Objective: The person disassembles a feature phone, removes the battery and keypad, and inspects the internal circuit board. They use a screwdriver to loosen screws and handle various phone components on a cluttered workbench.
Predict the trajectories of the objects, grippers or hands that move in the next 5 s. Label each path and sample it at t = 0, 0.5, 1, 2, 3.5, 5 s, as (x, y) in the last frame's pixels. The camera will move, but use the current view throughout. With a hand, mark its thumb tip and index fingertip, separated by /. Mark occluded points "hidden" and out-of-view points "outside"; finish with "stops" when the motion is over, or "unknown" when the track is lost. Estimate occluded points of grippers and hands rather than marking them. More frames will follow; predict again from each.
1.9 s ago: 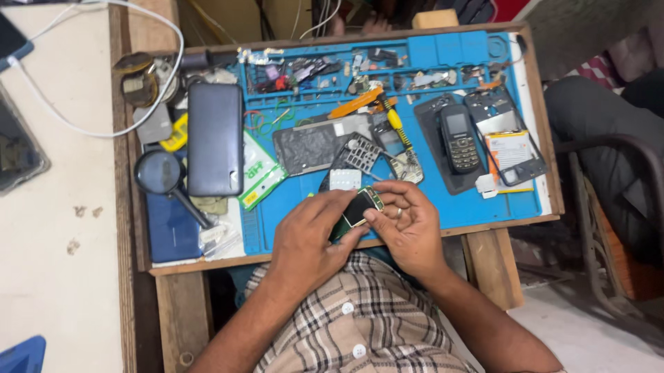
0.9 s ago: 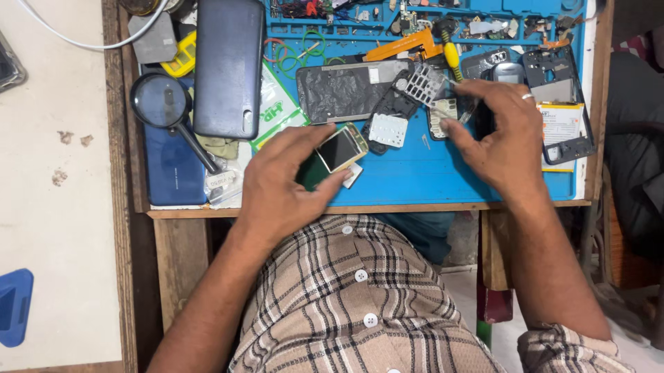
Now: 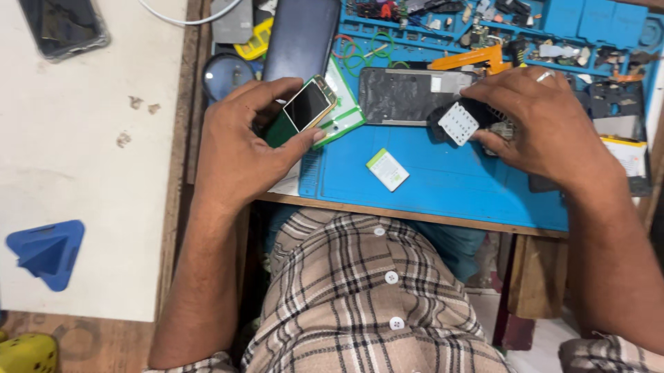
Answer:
green phone circuit board with small screen: (302, 112) (303, 116) (302, 118) (323, 164) (316, 113) (405, 186)
white keypad membrane: (458, 123) (459, 117) (467, 109) hidden (494, 93) (494, 93)
black feature phone cover: (463, 117) (466, 111) (478, 106) hidden (481, 82) (481, 82)
dark gray smartphone display panel: (415, 97) (415, 97) (415, 97) (411, 87) (430, 87) (430, 87)
left hand: (318, 136)/(301, 84) (318, 143)/(302, 88) (317, 143)/(300, 91) (323, 186)/(328, 139) (328, 132)/(312, 76) (406, 214)/(422, 168)
right hand: (476, 140)/(466, 91) (469, 140)/(472, 89) (475, 134)/(481, 86) (435, 118)/(426, 67) (347, 165)/(345, 151) (584, 156)/(585, 154)

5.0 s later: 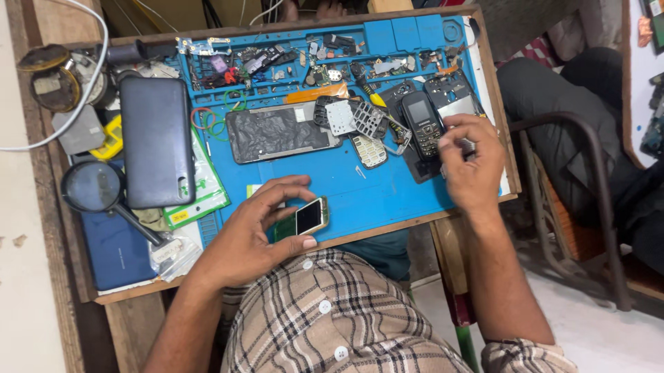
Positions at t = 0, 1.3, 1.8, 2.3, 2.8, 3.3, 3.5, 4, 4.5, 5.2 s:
green phone circuit board with small screen: (303, 220) (324, 206) (325, 207) (326, 208) (327, 208) (326, 209) (327, 209) (319, 203) (302, 202) (312, 210)
small thin metal blade: hidden (366, 190) (351, 197) (350, 202) (350, 199) (349, 200) (351, 203) hidden hidden hidden
left hand: (312, 244)/(313, 198) (336, 227)/(323, 189) (333, 230)/(328, 192) (332, 232)/(329, 195) (332, 231)/(331, 194) (333, 230)/(330, 195) (333, 230)/(330, 195) (320, 222)/(319, 188) (299, 218)/(295, 188) (328, 223)/(312, 188)
right hand: (443, 141)/(443, 139) (373, 191)/(372, 182) (357, 201)/(354, 191) (356, 206)/(353, 197) (356, 203)/(353, 195) (356, 205)/(353, 197) (358, 207)/(354, 199) (349, 201)/(345, 191) (352, 201)/(345, 195) (353, 192)/(353, 183)

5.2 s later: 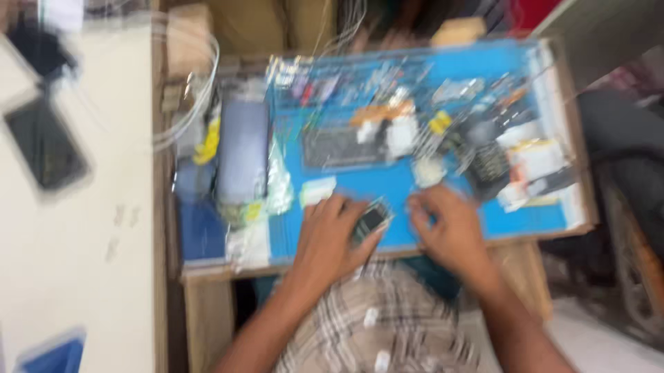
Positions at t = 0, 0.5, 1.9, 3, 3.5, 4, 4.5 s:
green phone circuit board with small screen: (369, 221) (367, 206) stops
small thin metal blade: hidden (393, 188) (382, 192) stops
left hand: (383, 234)/(371, 199) (377, 220)/(362, 190) (377, 220)/(364, 190) (377, 220)/(363, 191) (376, 218)/(362, 189) (375, 221)/(362, 192) (375, 224)/(362, 193)
right hand: (408, 208)/(409, 199) (399, 187)/(398, 183) (386, 192)/(391, 194) (381, 191)/(389, 193) (380, 189)/(387, 190) (382, 192)/(387, 192) (386, 192)/(387, 191)

